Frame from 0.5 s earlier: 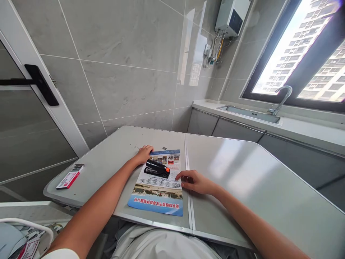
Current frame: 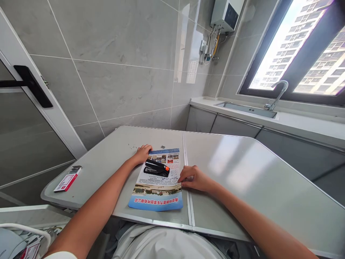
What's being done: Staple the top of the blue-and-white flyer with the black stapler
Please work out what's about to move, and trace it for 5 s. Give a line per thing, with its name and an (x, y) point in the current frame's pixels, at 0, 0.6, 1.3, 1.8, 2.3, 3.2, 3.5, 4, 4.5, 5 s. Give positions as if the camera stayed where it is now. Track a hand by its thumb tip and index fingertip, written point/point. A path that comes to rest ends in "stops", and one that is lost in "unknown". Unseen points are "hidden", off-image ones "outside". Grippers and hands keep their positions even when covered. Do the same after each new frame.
blue-and-white flyer: (158, 179) (181, 184) (198, 187) stops
left hand: (149, 152)/(151, 153) (159, 155)/(163, 157) (168, 160)/(169, 159) stops
right hand: (179, 185)/(177, 184) (202, 189)/(199, 190) (204, 163)/(202, 164) (204, 161)/(199, 157) stops

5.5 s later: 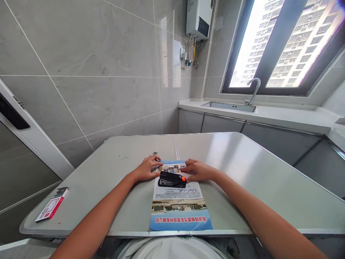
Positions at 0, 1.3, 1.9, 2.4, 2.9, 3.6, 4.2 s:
black stapler with orange button: (172, 180) (179, 171) (181, 170) (182, 170) (181, 170) (180, 165) (179, 168)
left hand: (160, 173)/(165, 166) (164, 178)/(167, 174) (164, 177)/(170, 177) (164, 177)/(171, 177) (164, 178)/(170, 178) (163, 164)/(165, 159) (163, 167)/(164, 170)
right hand: (186, 183)/(179, 173) (181, 175)/(185, 173) (192, 163)/(191, 167) (193, 167)/(202, 171) (190, 163)/(198, 169) (183, 167)/(180, 163) (183, 170)/(179, 168)

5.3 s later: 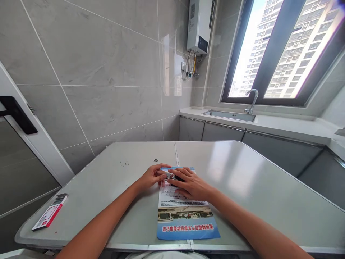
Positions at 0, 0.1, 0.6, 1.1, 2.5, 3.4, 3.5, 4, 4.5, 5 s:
black stapler with orange button: (179, 178) (179, 179) (179, 180) (185, 180) (183, 179) (183, 180) (184, 179) (182, 182) (191, 165) (208, 169)
dark strip of staples: (156, 160) (156, 160) (156, 160) (157, 160) (169, 176) hidden hidden hidden hidden hidden
short silver strip of staples: hidden hidden (174, 174) (197, 151) (202, 157) stops
left hand: (168, 176)/(172, 168) (169, 179)/(172, 171) (167, 175)/(171, 168) (155, 165)/(157, 160) (168, 178)/(169, 175) (167, 182)/(171, 179) (165, 181)/(169, 180) (169, 181)/(169, 180) (167, 172)/(167, 170) (167, 180)/(169, 172)
right hand: (177, 191)/(167, 181) (177, 192)/(166, 181) (179, 184)/(168, 175) (200, 160)/(195, 151) (181, 184)/(177, 174) (181, 184)/(178, 177) (181, 184)/(179, 178) (178, 186)/(177, 180) (190, 165)/(189, 161) (206, 170)/(202, 166)

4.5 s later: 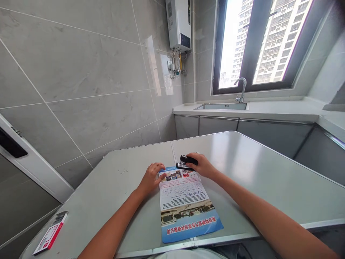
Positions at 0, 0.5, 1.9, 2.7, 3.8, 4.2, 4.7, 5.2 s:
black stapler with orange button: (188, 163) (206, 164) (200, 167) stops
left hand: (165, 173)/(165, 171) (167, 182)/(168, 173) (167, 183)/(169, 175) (167, 181)/(168, 174) (195, 188)/(198, 175) stops
right hand: (187, 163)/(185, 159) (204, 166)/(200, 162) (201, 168)/(194, 166) (200, 165)/(194, 162) (200, 166)/(195, 163) (198, 167)/(194, 164) (197, 167)/(190, 162) (197, 168)/(189, 164)

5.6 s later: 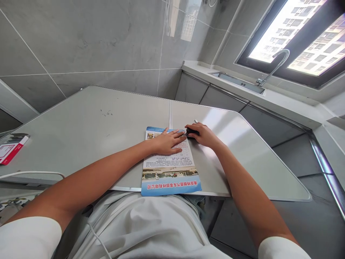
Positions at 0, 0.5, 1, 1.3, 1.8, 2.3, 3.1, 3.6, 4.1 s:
blue-and-white flyer: (169, 159) (169, 159) (169, 159) (169, 159) (169, 159) (169, 159) (176, 158) (205, 159) (202, 163)
black stapler with orange button: (193, 133) (193, 133) (193, 133) (190, 134) (196, 132) (199, 126) (172, 143) (199, 146) (199, 150)
left hand: (182, 151)/(189, 138) (182, 151)/(190, 138) (182, 151)/(189, 138) (182, 150)/(190, 137) (180, 149)/(186, 138) (181, 140)/(183, 127) (159, 115)/(160, 121) (160, 127)/(161, 127) (155, 145)/(155, 151)
right hand: (190, 134)/(183, 128) (190, 133)/(183, 128) (190, 134)/(183, 131) (189, 135)/(184, 136) (201, 135)/(199, 132) (202, 130)/(202, 127) (174, 151)/(172, 145) (199, 152)/(200, 144) (182, 211)/(182, 224)

